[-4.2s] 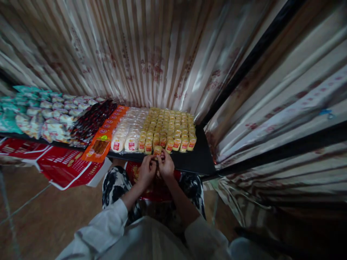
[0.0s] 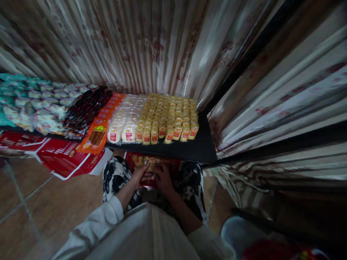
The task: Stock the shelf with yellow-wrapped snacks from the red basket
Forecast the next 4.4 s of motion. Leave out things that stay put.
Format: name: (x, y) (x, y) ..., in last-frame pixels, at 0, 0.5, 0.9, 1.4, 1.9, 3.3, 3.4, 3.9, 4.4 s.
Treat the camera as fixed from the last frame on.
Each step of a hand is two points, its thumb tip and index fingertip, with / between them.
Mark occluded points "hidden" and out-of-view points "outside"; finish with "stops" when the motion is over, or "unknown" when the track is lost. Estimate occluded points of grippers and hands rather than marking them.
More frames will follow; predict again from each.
yellow-wrapped snack with red label: (152, 168) (155, 167) (155, 167) (157, 163) (165, 148) (164, 133) stops
left hand: (150, 164)/(149, 166) (150, 168)/(147, 165) (147, 162)/(152, 169) (152, 164)/(151, 161) (158, 157)/(155, 152) (162, 140)/(160, 135) (163, 140)/(160, 134) (162, 142)/(160, 135) (162, 144)/(161, 134)
right hand: (157, 175)/(151, 168) (161, 174)/(160, 162) (161, 172)/(159, 167) (164, 164)/(164, 160) (167, 150)/(167, 142) (171, 143)/(168, 136) stops

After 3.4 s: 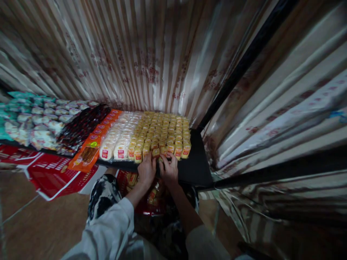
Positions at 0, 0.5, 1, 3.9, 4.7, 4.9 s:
yellow-wrapped snack with red label: hidden hidden hidden hidden (166, 172) (172, 164)
right hand: (162, 162)/(159, 155) (162, 163)/(159, 155) (161, 164)/(160, 155) (148, 192)/(143, 185) (167, 176)/(170, 168) (173, 168)/(176, 160)

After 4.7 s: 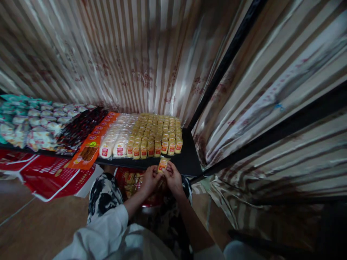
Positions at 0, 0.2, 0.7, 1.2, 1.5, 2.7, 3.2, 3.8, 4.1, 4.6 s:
yellow-wrapped snack with red label: (163, 165) (168, 158) (165, 151) stops
yellow-wrapped snack with red label: hidden hidden hidden hidden hidden hidden hidden (139, 187) (143, 185) (155, 183)
left hand: (160, 173)/(158, 169) (160, 170)/(161, 163) (161, 167)/(164, 160) (160, 166)/(163, 156) (159, 166)/(161, 154) (134, 194)/(134, 194) (133, 193)/(132, 195) (137, 186)/(139, 185) (139, 181)/(141, 183) (154, 187)/(154, 186)
right hand: (164, 168)/(166, 161) (169, 161)/(171, 154) (167, 155)/(168, 149) (167, 155)/(167, 156) (167, 155)/(165, 156) unknown

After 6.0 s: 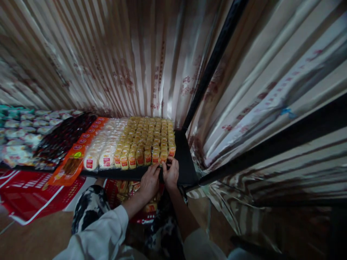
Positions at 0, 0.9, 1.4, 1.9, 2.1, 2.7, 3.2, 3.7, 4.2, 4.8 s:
left hand: (156, 177)/(161, 169) (156, 179)/(162, 172) (138, 180)/(145, 170) (146, 173)/(150, 162) (145, 171)/(150, 160) (146, 169)/(150, 159) (146, 169)/(149, 158) (146, 169)/(150, 158) (144, 170)/(150, 160) (165, 175)/(169, 164)
right hand: (164, 162)/(167, 158) (164, 161)/(166, 158) (165, 162)/(167, 159) (167, 162)/(168, 159) (167, 162)/(168, 159) (145, 141)/(147, 136) (140, 133)/(145, 128) (139, 130)/(143, 126) (172, 138)/(169, 136) (183, 147)/(181, 143)

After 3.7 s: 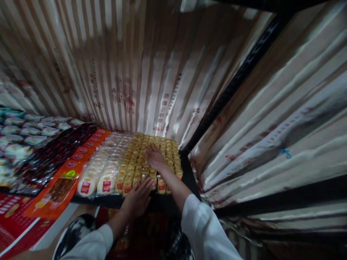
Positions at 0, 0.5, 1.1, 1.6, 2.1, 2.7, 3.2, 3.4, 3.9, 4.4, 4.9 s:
left hand: (151, 197)/(155, 183) (148, 199)/(156, 186) (171, 205)/(176, 192) (167, 207)/(170, 194) (162, 206)/(164, 191) (164, 205)/(165, 192) (164, 204)/(166, 191) (163, 203)/(166, 190) (164, 202)/(167, 190) stops
right hand: (145, 151)/(148, 146) (185, 167)/(179, 162) (191, 174)/(185, 168) (193, 181)/(188, 173) (179, 192)/(173, 184) (172, 182)/(169, 173) (167, 160)/(163, 160) (168, 159)/(162, 159) (170, 158)/(163, 157) (167, 150)/(162, 154) (167, 148)/(163, 154)

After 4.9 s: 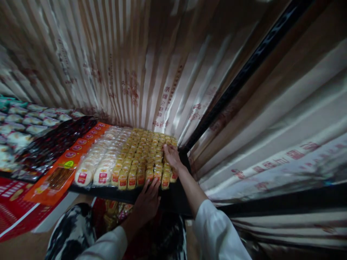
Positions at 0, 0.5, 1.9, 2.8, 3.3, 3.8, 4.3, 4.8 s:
right hand: (165, 144)/(161, 151) (164, 144)/(161, 152) (168, 138)/(163, 146) (167, 137)/(162, 142) unknown

